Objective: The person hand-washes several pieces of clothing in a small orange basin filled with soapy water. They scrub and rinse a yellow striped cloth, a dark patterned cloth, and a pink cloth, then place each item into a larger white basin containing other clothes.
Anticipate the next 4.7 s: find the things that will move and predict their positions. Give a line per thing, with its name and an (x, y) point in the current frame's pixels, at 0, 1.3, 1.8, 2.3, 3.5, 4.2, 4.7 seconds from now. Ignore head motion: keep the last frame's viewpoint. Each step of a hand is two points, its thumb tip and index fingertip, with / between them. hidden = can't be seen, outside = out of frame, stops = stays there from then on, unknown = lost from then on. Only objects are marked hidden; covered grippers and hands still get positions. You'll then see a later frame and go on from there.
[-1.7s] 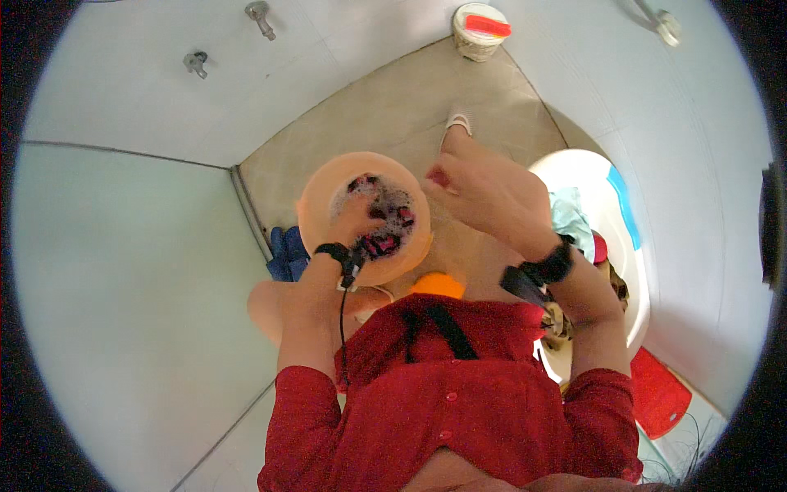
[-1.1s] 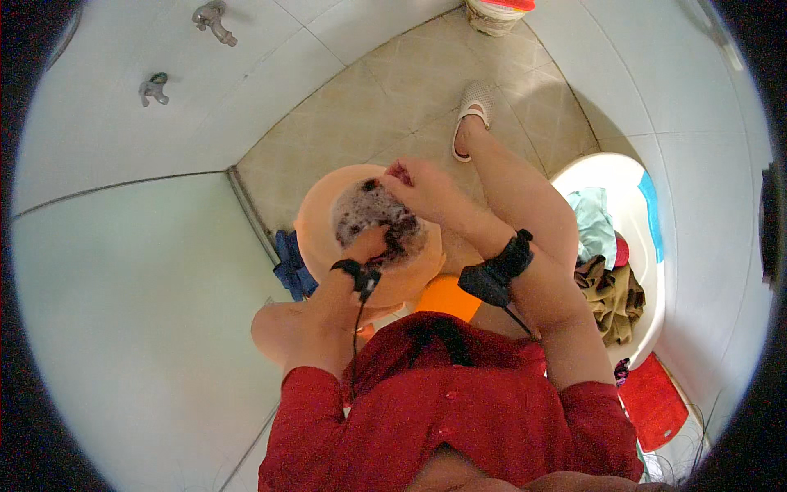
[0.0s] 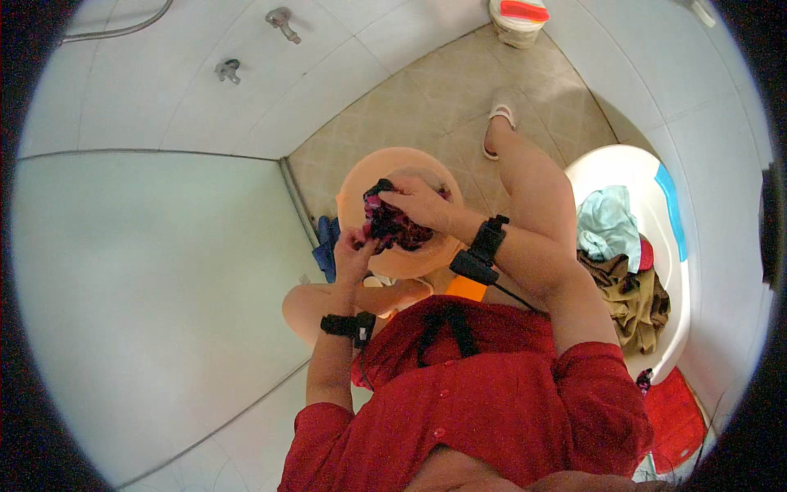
black and pink patterned cloth: (393, 221) (364, 217) (387, 223) (354, 244) (377, 179) (406, 203) (435, 218)
left hand: (372, 241)/(363, 234) (304, 239)/(299, 212) (340, 246)/(343, 240) (276, 248)/(273, 236) (389, 222)/(380, 200) (394, 213)/(386, 202) (423, 232)/(424, 218)
right hand: (381, 193)/(376, 191) (424, 191)/(425, 173) (410, 190)/(406, 191) (414, 172)/(398, 155) (304, 195)/(306, 154) (416, 185)/(415, 169) (437, 217)/(440, 211)

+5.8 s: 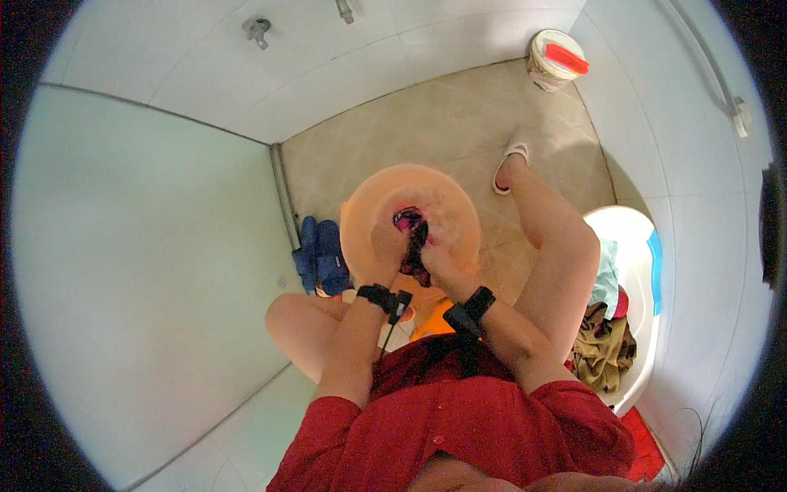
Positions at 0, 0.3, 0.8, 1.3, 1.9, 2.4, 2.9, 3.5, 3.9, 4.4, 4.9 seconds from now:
black and pink patterned cloth: (413, 240) (415, 231) (419, 248) (420, 253) (407, 236) (412, 238) (432, 239) (416, 249) (426, 250) (419, 232) (418, 235)
left hand: (406, 230)/(396, 214) (397, 213)/(391, 198) (407, 229)/(404, 220) (412, 262)/(419, 240) (391, 210)/(388, 201) (405, 250)/(406, 225) (419, 248)/(416, 231) (406, 230)/(404, 221) (420, 225)/(416, 212) (447, 258)/(439, 256) (409, 207)/(403, 197)
right hand: (422, 233)/(416, 230) (426, 226)/(437, 215) (433, 217)/(429, 216) (437, 215)/(418, 215) (412, 235)/(408, 231) (398, 258)/(399, 231) (433, 219)/(428, 207) (430, 250)/(433, 243) (436, 210)/(432, 215) (432, 227)/(421, 221) (429, 224)/(444, 209)

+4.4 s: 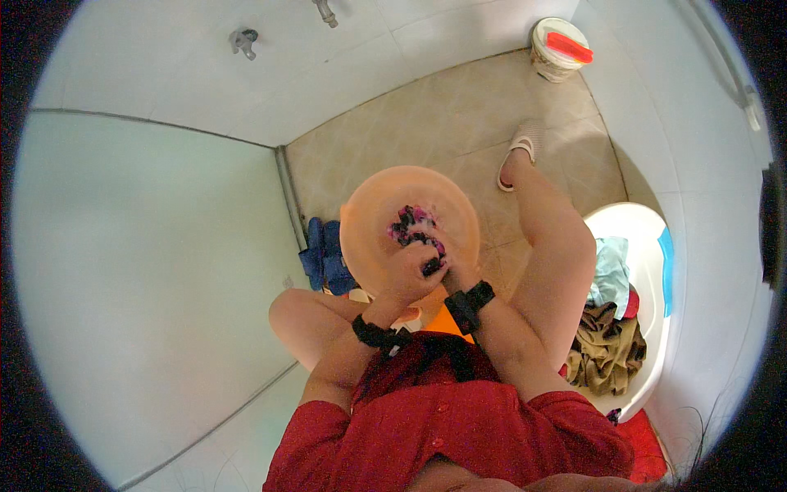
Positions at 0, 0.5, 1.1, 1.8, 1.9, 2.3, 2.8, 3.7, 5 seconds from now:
black and pink patterned cloth: (416, 234) (418, 236) (423, 253) (421, 241) (423, 243) (415, 244) (427, 213) (426, 234) (413, 234)
left hand: (442, 261)/(434, 258) (408, 208)/(403, 197) (411, 225)/(409, 226) (440, 270)/(434, 265) (444, 264)/(435, 264) (413, 211)/(408, 207) (420, 240)/(425, 220) (435, 261)/(425, 261) (393, 219)/(394, 219)
right hand: (429, 228)/(420, 222) (428, 224)/(445, 208) (441, 224)/(452, 225) (434, 224)/(425, 218) (438, 236)/(427, 228) (425, 233)/(417, 226) (423, 227)/(446, 211) (446, 218)/(429, 215) (423, 233)/(438, 214)

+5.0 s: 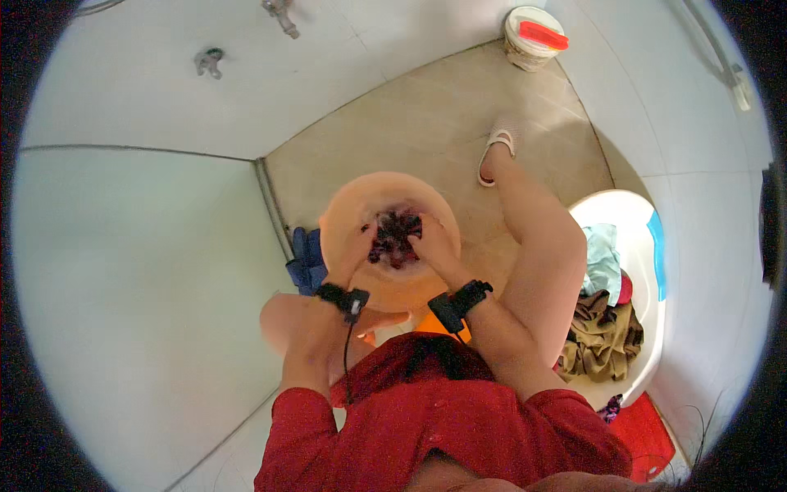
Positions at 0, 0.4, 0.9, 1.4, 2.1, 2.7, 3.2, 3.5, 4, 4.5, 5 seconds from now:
black and pink patterned cloth: (396, 237) (348, 280) (360, 227) (408, 219) (335, 247) (417, 223) (373, 267) (382, 318) (390, 256) (395, 249) (402, 241)
left hand: (374, 223)/(376, 223) (282, 296)/(299, 310) (369, 248)/(364, 233) (358, 241)/(362, 236) (352, 235)/(358, 231) (356, 238)/(361, 233) (361, 248)/(386, 237) (377, 256)/(396, 250) (348, 295)/(370, 257) (402, 279)/(380, 242) (412, 268)/(387, 235)
right hand: (405, 236)/(419, 215) (383, 232)/(389, 205) (363, 223)/(356, 207) (418, 247)/(414, 238) (353, 227)/(322, 191) (408, 242)/(409, 229) (399, 292)/(380, 296) (394, 379)/(376, 385) (424, 195)/(404, 193) (395, 197)/(388, 197) (389, 224)/(385, 218)

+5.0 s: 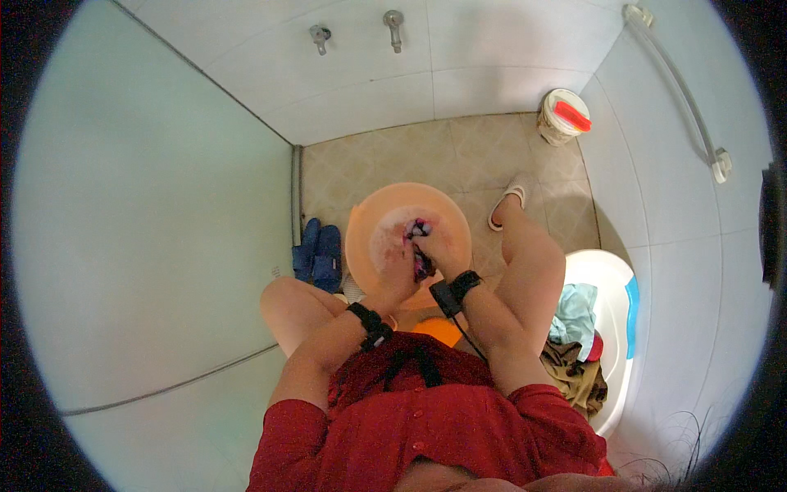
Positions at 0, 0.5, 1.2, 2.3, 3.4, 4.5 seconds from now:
black and pink patterned cloth: (421, 250) (398, 252) (417, 256) (416, 252) (552, 258) (546, 464)
left hand: (422, 276)/(409, 240) (367, 263)/(405, 260) (434, 276)/(418, 255) (420, 278)/(427, 267) (356, 204)/(374, 209) (373, 209)/(380, 211)
right hand: (414, 231)/(411, 225) (434, 207)/(410, 204) (409, 236)/(411, 231) (405, 223)/(409, 227) (593, 277)/(590, 246) (534, 467)/(545, 476)

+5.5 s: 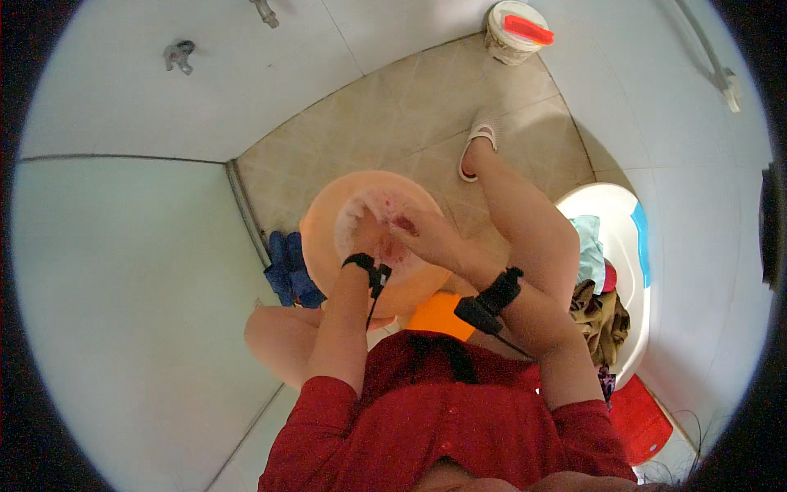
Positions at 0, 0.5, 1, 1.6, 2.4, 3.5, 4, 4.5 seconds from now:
pink cloth: (393, 241) (395, 239) (369, 282) (359, 250) (379, 266) (374, 268) (374, 247) (408, 229)
left hand: (388, 222)/(368, 208) (392, 244)/(390, 231) (347, 314)/(351, 286) (303, 278)/(307, 270) (323, 252)/(333, 231) (351, 303)/(345, 288) (320, 247)/(326, 243) (400, 237)/(389, 228)
right hand: (393, 227)/(395, 217) (406, 236)/(403, 231) (387, 251)/(383, 248) (412, 210)/(402, 215) (390, 320)/(391, 322) (382, 241)/(377, 239) (415, 224)/(413, 225) (399, 257)/(408, 255)

